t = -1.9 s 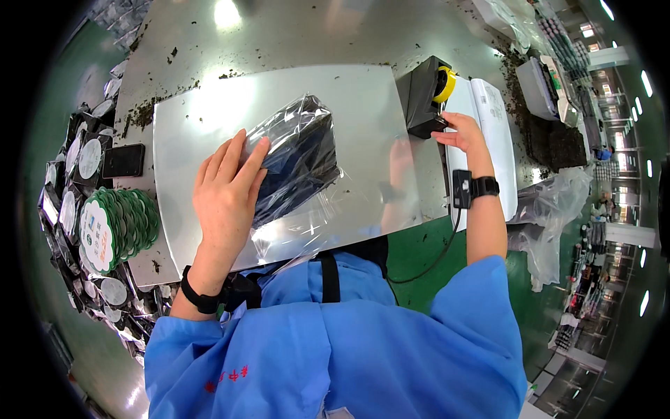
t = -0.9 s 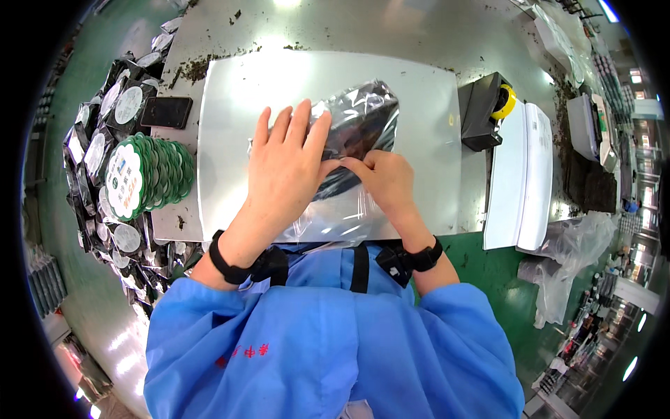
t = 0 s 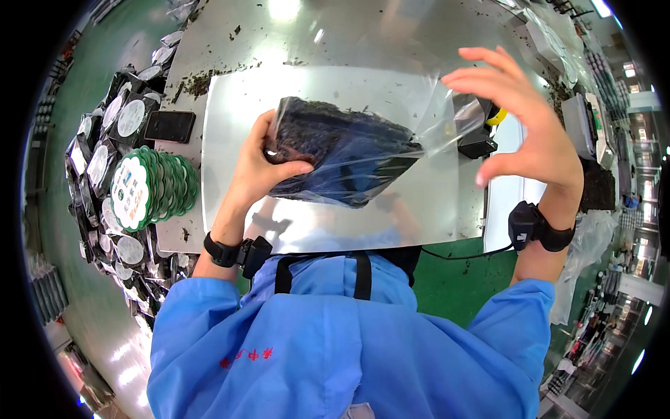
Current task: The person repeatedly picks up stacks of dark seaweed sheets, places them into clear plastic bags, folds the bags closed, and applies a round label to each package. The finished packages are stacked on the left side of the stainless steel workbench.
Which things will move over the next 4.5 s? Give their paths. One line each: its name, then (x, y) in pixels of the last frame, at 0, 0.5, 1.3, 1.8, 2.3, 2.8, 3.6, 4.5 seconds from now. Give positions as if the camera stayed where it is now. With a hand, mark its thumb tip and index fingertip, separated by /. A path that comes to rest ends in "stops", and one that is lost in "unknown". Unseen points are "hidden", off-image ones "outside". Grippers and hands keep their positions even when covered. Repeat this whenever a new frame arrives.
seaweed stack in clear plastic wrap: (340, 150) (327, 156) (326, 147) (328, 177) (335, 160) (339, 176) (343, 164) (340, 132)
left hand: (315, 169)/(292, 110) (303, 185)/(236, 152) (315, 185)/(330, 170) (321, 217)/(333, 203) (327, 214)/(340, 186) (322, 157)/(321, 148) (317, 193)/(367, 179) (300, 128)/(316, 99)
right hand: (476, 145)/(467, 98) (378, 166)/(407, 121) (369, 149)/(354, 125) (344, 124)/(342, 117) (372, 201)/(362, 170) (386, 149)/(395, 121) (417, 146)/(407, 129) (494, 137)/(491, 140)

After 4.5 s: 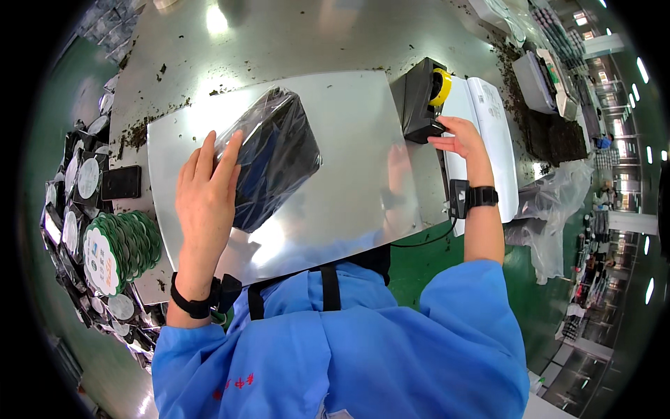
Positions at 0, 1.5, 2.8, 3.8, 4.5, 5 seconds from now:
seaweed stack in clear plastic wrap: (268, 159) (260, 180) (285, 206) (300, 202) (307, 193) (273, 209)
round white printed label: hidden hidden (535, 93) (291, 201) (301, 192) (284, 207)
left hand: (229, 165)/(236, 133) (228, 147)/(235, 129) (227, 172)/(232, 157) (237, 173)/(246, 166) (242, 170)/(246, 163) (266, 219)/(226, 181)
right hand: (443, 116)/(440, 119) (444, 150)/(445, 149) (538, 137)/(535, 125) (323, 229)/(321, 199) (304, 260)/(290, 232) (341, 180)/(335, 174)

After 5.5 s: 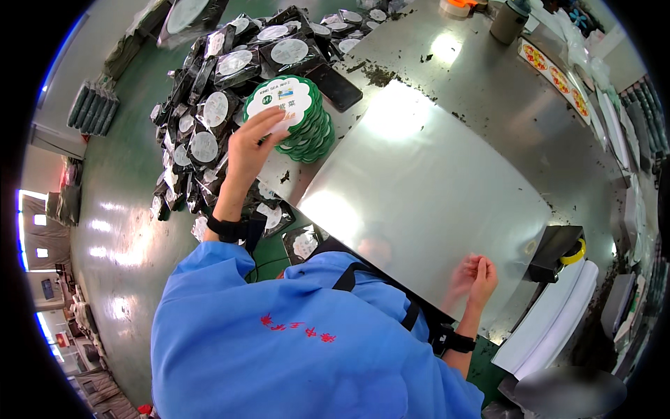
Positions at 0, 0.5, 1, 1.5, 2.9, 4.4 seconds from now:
green scalloped label card with brown back: (281, 106) (279, 109) (402, 205) (456, 206) stops
left hand: (283, 132)/(282, 114) (276, 140)/(280, 132) (390, 180)/(394, 176) (464, 185)/(465, 181) (453, 165)/(471, 141) (532, 305)/(526, 298)
right hand: (484, 260)/(477, 257) (481, 260)/(476, 258) (489, 267)/(488, 264) (484, 274)/(484, 269) (496, 348)/(504, 347) (493, 351)/(497, 350)

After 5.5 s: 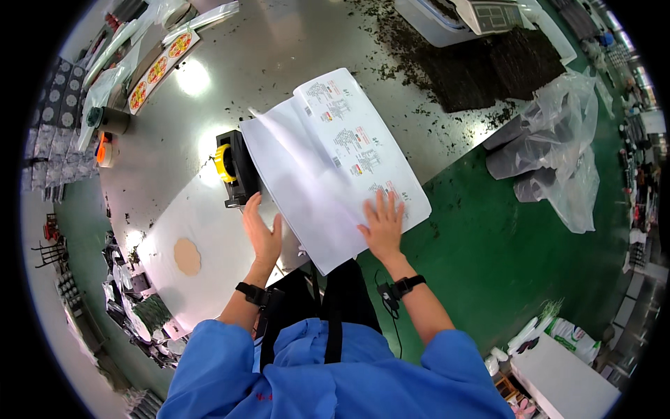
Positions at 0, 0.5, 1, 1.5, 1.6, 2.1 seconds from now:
stack of white label sheets: (335, 168) (338, 170) (335, 168) (333, 168) (336, 168) (353, 171)
left hand: (277, 215)/(261, 196) (320, 200)/(308, 170) (239, 189)/(194, 186) (253, 198)/(222, 201) (254, 200)/(224, 206) (263, 253)/(230, 245)
right hand: (359, 228)/(369, 198) (382, 243)/(397, 238) (392, 228)/(391, 234) (393, 232)/(394, 236) (393, 232)/(394, 233) (411, 215)/(412, 214)

